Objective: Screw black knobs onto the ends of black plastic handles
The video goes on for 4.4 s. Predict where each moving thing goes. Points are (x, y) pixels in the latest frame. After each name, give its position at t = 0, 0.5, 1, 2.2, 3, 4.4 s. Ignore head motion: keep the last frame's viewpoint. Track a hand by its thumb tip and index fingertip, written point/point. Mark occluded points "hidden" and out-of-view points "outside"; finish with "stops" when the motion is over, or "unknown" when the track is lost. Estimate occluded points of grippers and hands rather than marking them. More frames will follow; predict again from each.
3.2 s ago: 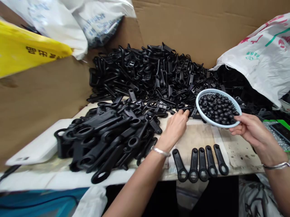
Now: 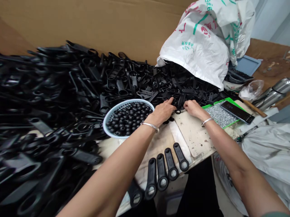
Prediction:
light blue basket of black knobs: (129, 119) (129, 119) (129, 119) (129, 119) (129, 117) (192, 120)
left hand: (169, 110)/(176, 110) (160, 128)/(168, 131) (149, 196)/(158, 177) (121, 186)/(121, 171) (141, 129)/(146, 126) (195, 137)/(198, 134)
right hand: (188, 108)/(184, 110) (186, 127)/(183, 129) (177, 145)/(174, 143) (215, 142)/(213, 139) (207, 151)/(205, 148) (206, 127)/(208, 117)

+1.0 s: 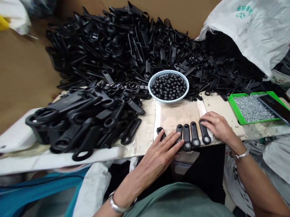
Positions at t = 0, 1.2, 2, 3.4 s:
light blue basket of black knobs: (169, 87) (169, 87) (169, 84) (224, 103)
left hand: (174, 150)/(183, 140) (159, 134)/(165, 121) (176, 98)/(179, 97) (224, 119)/(227, 118)
right hand: (202, 122)/(199, 120) (243, 131)/(239, 128) (232, 136)/(228, 134) (239, 113)/(240, 106)

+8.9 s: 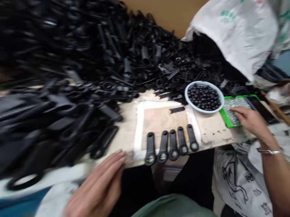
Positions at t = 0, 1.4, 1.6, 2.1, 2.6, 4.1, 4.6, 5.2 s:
flat black plastic strip: (177, 110) (177, 110) (177, 110) (177, 110) (161, 95) hidden hidden hidden
handful of black knobs: hidden hidden hidden (202, 93) (204, 86) (163, 119) stops
small round black knob: hidden hidden hidden hidden hidden (178, 117) (190, 127) (190, 126)
right hand: (234, 114)/(228, 112) (200, 100)/(199, 89) (194, 97)/(194, 89) (197, 94)/(196, 89) (194, 88)/(195, 85) (183, 123)/(181, 125) (192, 131)/(191, 122) (192, 127)/(192, 124)

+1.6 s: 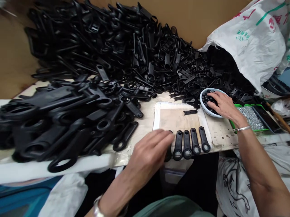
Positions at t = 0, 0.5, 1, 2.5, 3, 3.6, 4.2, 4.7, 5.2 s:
flat black plastic strip: (190, 112) (190, 112) (176, 97) hidden hidden hidden hidden hidden hidden
handful of black knobs: hidden (215, 98) (220, 92) (179, 119) stops
small round black knob: hidden hidden hidden (194, 118) (206, 128) (205, 127) stops
left hand: (167, 141)/(175, 138) (182, 113)/(184, 115) (173, 99)/(175, 98) (156, 156)/(170, 146) (205, 156)/(211, 146) (205, 153)/(209, 145) (206, 153)/(209, 144) (204, 153)/(209, 145) (199, 152)/(203, 143)
right hand: (208, 102)/(207, 95) (210, 99)/(209, 95) (210, 94)/(210, 91) (196, 125)/(194, 126) (207, 132)/(205, 124) (205, 128)/(204, 125) (203, 130)/(202, 130) (203, 130)/(202, 131) (206, 120)/(202, 121)

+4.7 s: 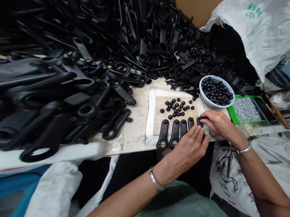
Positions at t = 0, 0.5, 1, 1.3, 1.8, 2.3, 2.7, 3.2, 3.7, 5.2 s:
small round black knob: (194, 99) (194, 99) (193, 105) (205, 109) (209, 113) (195, 118) (192, 119) (193, 118) (193, 118) hidden
small round black knob: hidden hidden hidden (191, 102) (191, 102) (191, 102) (191, 102) (191, 102) (193, 103) (184, 120)
left hand: (202, 143)/(207, 135) (196, 143)/(200, 133) (194, 143)/(198, 134) (194, 143)/(199, 133) (193, 143)/(198, 134) (194, 142)/(198, 132) (195, 142)/(198, 134) (194, 143)/(199, 133) (195, 146)/(198, 135) (188, 146)/(190, 135)
right hand: (201, 121)/(201, 121) (205, 110)/(201, 111) (195, 108)/(192, 108) (206, 110)/(201, 106) (211, 113)/(207, 110) (196, 118)/(193, 116) (192, 118)/(192, 119) (194, 109)/(192, 108) (194, 105)/(190, 103) (189, 124)/(182, 124)

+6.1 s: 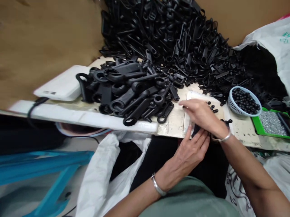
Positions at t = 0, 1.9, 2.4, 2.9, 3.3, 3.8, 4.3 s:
small round black knob: (184, 107) hidden hidden hidden (208, 119) (208, 119) hidden
small round black knob: hidden hidden hidden hidden (223, 107) (221, 110) (213, 121)

